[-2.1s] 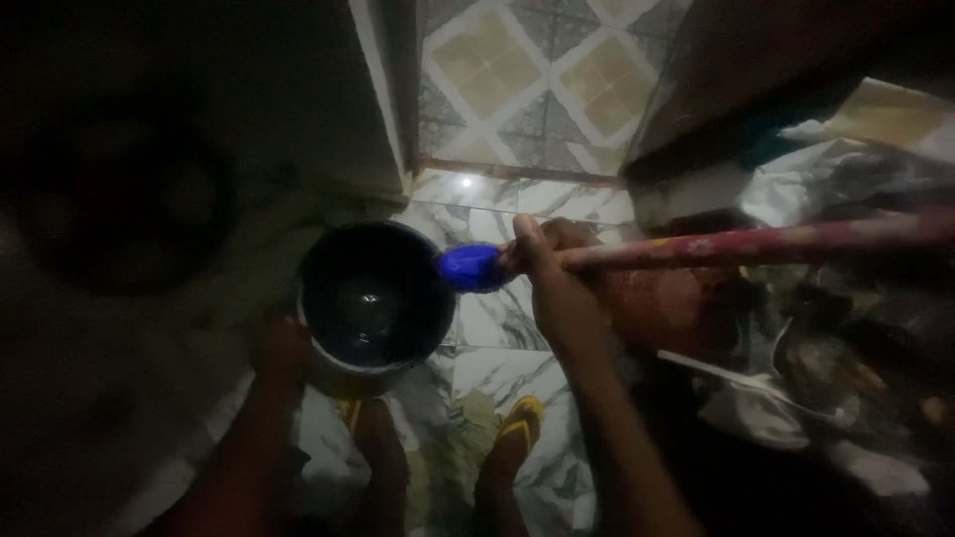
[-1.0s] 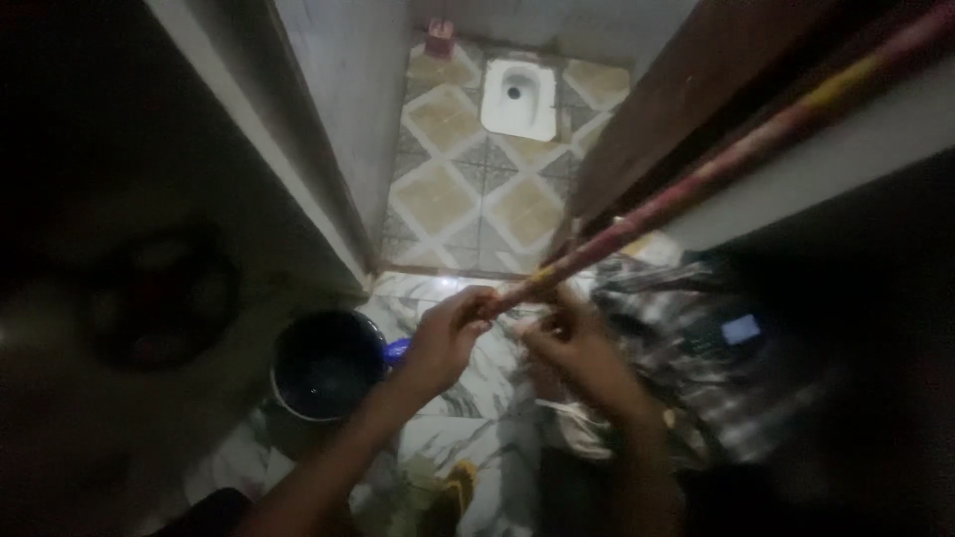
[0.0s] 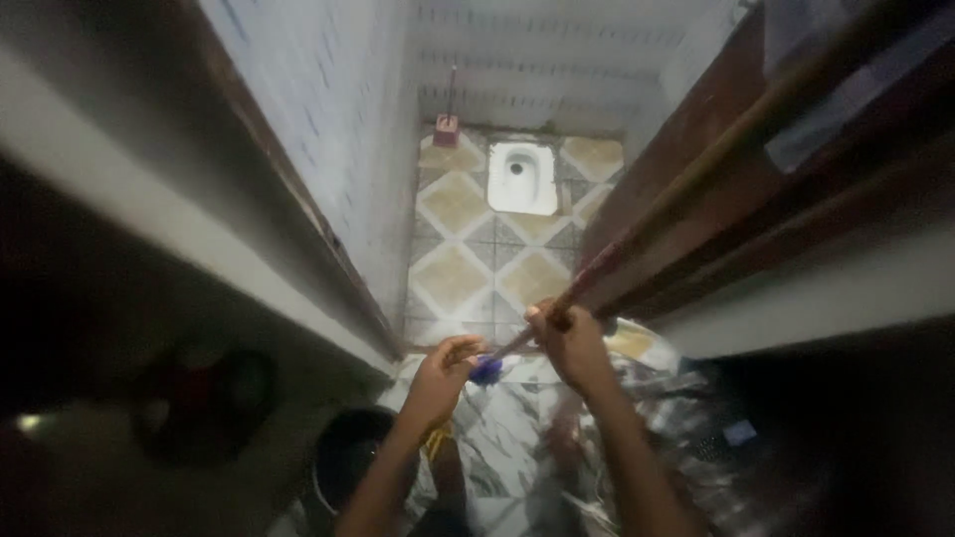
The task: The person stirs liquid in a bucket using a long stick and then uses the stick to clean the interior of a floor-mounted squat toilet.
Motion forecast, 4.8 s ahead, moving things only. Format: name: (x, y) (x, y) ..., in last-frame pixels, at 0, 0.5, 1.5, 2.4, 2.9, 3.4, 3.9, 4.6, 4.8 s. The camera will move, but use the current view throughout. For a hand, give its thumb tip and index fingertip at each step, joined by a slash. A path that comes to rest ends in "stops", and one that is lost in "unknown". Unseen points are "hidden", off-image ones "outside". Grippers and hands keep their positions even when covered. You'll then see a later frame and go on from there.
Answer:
long-handled string mop with blue head: (537, 328) (496, 256) (497, 211) (492, 239) (472, 269) (471, 239) (466, 230) (448, 201) (452, 223)
left hand: (472, 358)/(476, 340) (429, 280)/(438, 266) (461, 229)/(466, 221) (454, 212)/(460, 206) (420, 204)/(436, 199) (416, 203)/(433, 196) (401, 199)/(417, 190) (403, 195)/(422, 187) (405, 185)/(424, 179)
right hand: (530, 311)/(533, 322) (487, 238)/(496, 243) (499, 199)/(505, 212) (509, 239)/(505, 246) (480, 283)/(476, 286) (475, 244)/(480, 245) (473, 238)/(471, 239) (457, 209)/(459, 213) (457, 232)/(457, 232)

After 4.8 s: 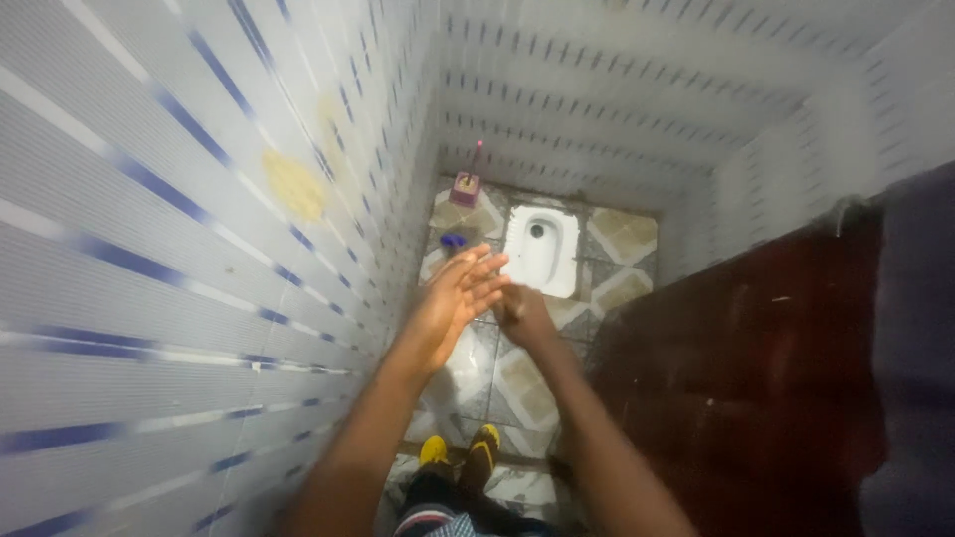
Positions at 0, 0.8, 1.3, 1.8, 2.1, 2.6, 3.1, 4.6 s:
long-handled string mop with blue head: (491, 285) (501, 299) (500, 334) (505, 310) (504, 283) (522, 323) (524, 277) (534, 344)
right hand: (492, 297)/(493, 296) (502, 316)/(503, 313) (515, 362)/(512, 367) (512, 340)/(510, 343) (511, 302)/(508, 306) (533, 356)/(528, 353) (525, 313)/(525, 313) (563, 350)/(555, 350)

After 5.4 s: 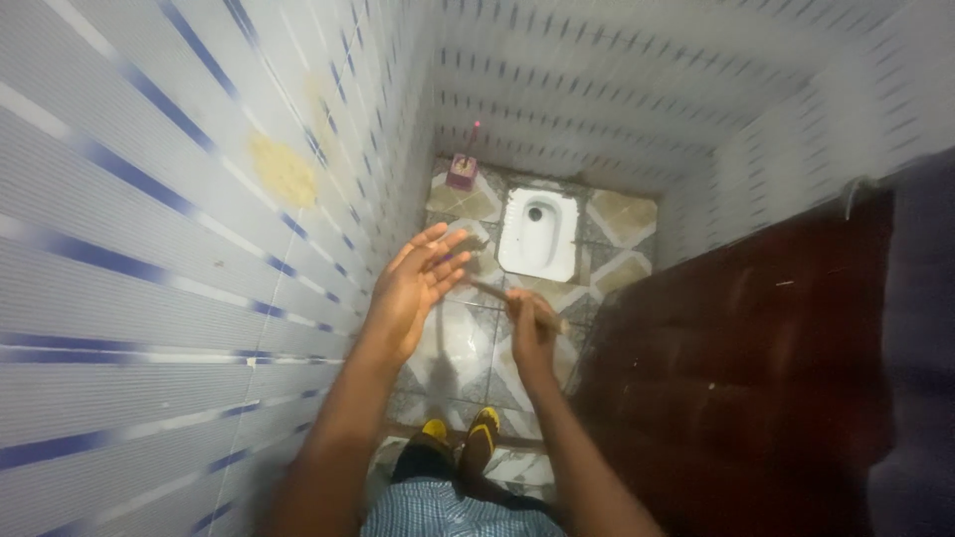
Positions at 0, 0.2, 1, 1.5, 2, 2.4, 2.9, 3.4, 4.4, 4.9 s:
long-handled string mop with blue head: (489, 289) (490, 278) (495, 311) (538, 309) (581, 331) (562, 330) (495, 334) (520, 319) (477, 308) (514, 334)
left hand: (430, 245)/(445, 228) (426, 246)/(441, 229) (443, 254)/(455, 237) (447, 255)/(464, 241) (454, 252)/(472, 241) stops
right hand: (524, 297)/(508, 300) (522, 282)/(509, 279) (527, 329)/(520, 330) (574, 324)/(570, 321) (595, 337)/(595, 336) (571, 328)/(567, 330) (507, 337)/(503, 346) (570, 309)/(565, 306) (493, 294)/(494, 311) (546, 313)/(549, 334)

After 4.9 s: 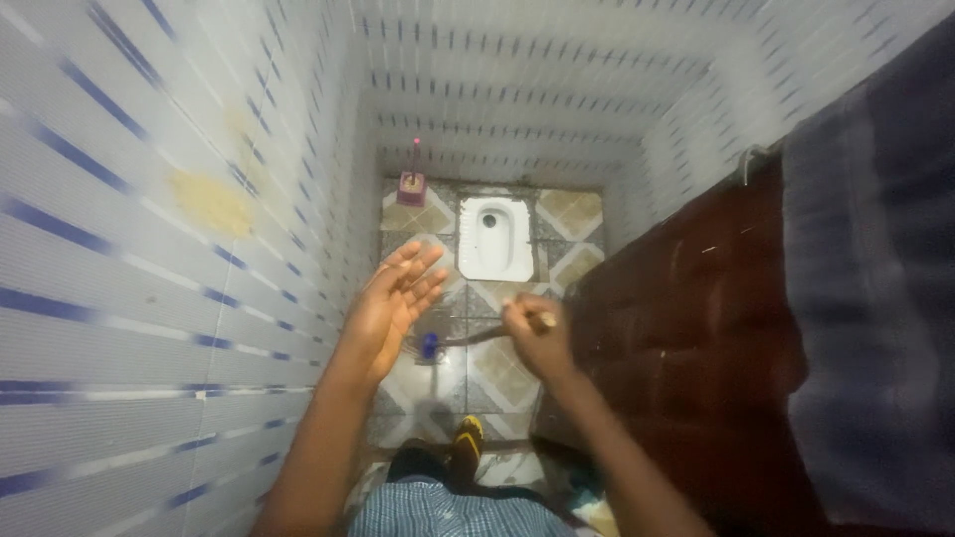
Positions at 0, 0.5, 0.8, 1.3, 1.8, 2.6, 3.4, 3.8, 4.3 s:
long-handled string mop with blue head: (482, 336) (512, 346) (498, 343) (500, 307) (495, 303) (479, 308) (477, 302) (462, 300) (455, 321)
right hand: (509, 310)/(515, 330) (552, 327)/(544, 334) (523, 327)/(516, 339) (535, 302)/(526, 308) (539, 303)/(524, 311) (508, 294)/(508, 317) (529, 271)/(515, 288) (490, 271)/(484, 292) (477, 294)/(479, 323)

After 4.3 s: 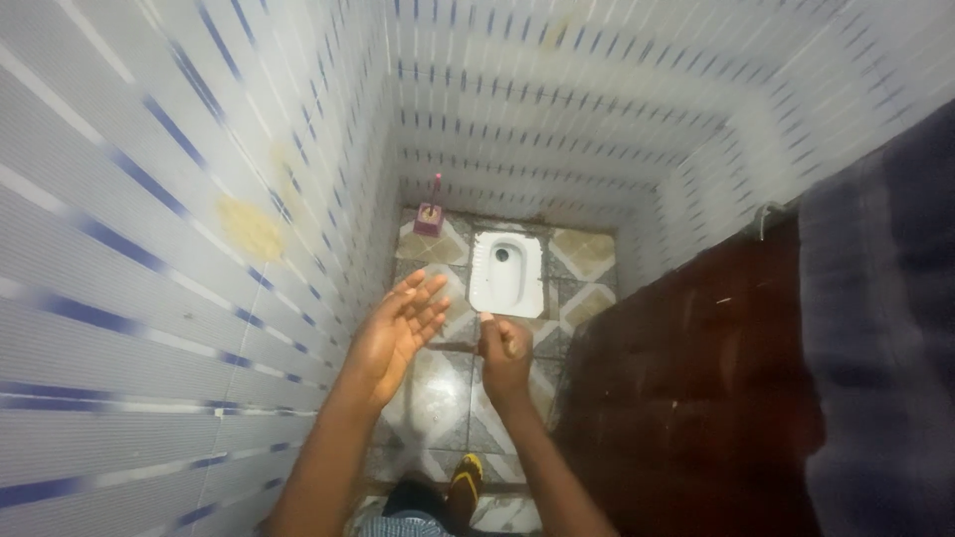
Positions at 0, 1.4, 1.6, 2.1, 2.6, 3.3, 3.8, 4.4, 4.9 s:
long-handled string mop with blue head: (464, 346) (460, 302) (455, 318) (482, 358) (542, 375) (548, 376) (546, 374) (587, 319) (534, 318)
left hand: (408, 290)/(423, 274) (405, 293)/(424, 277) (409, 293)/(427, 276) (425, 293)/(437, 274) (435, 296)/(450, 278) (442, 308)/(458, 292) stops
right hand: (488, 321)/(488, 350) (477, 295)/(472, 315) (461, 315)/(462, 335) (504, 347)/(513, 368) (583, 344)/(580, 362) (583, 339)/(583, 362) (582, 338)/(579, 361) (695, 254)/(702, 259) (538, 278)/(543, 306)

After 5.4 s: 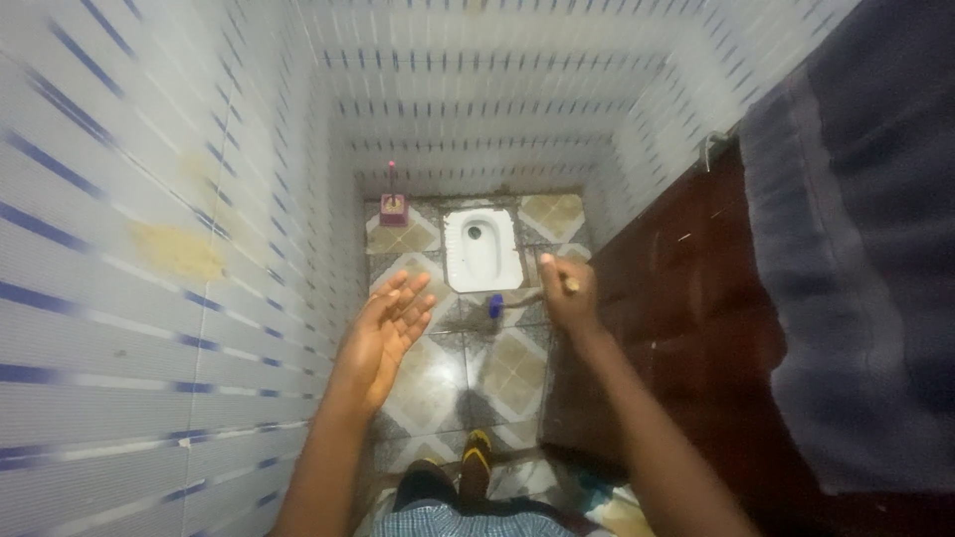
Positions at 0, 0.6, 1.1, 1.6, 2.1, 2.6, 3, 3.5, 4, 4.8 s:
long-handled string mop with blue head: (527, 300) (566, 321) (511, 322) (438, 340) (469, 342) (527, 342) (541, 339) (509, 336) (496, 339) (510, 334)
left hand: (393, 294)/(407, 274) (402, 296)/(414, 275) (399, 291)/(414, 272) (395, 295)/(408, 273) (392, 295)/(406, 274) (402, 308)/(417, 288) (417, 291)/(433, 270) (424, 307)/(438, 286) (413, 302)/(428, 283) (390, 297)/(410, 277)
right hand: (545, 259)/(550, 286) (610, 274)/(603, 286) (538, 278)/(540, 295) (444, 311)/(451, 339) (486, 309)/(496, 332) (585, 291)/(585, 304) (600, 287)/(593, 292) (527, 304)/(533, 319) (521, 303)/(527, 323) (585, 287)/(568, 305)

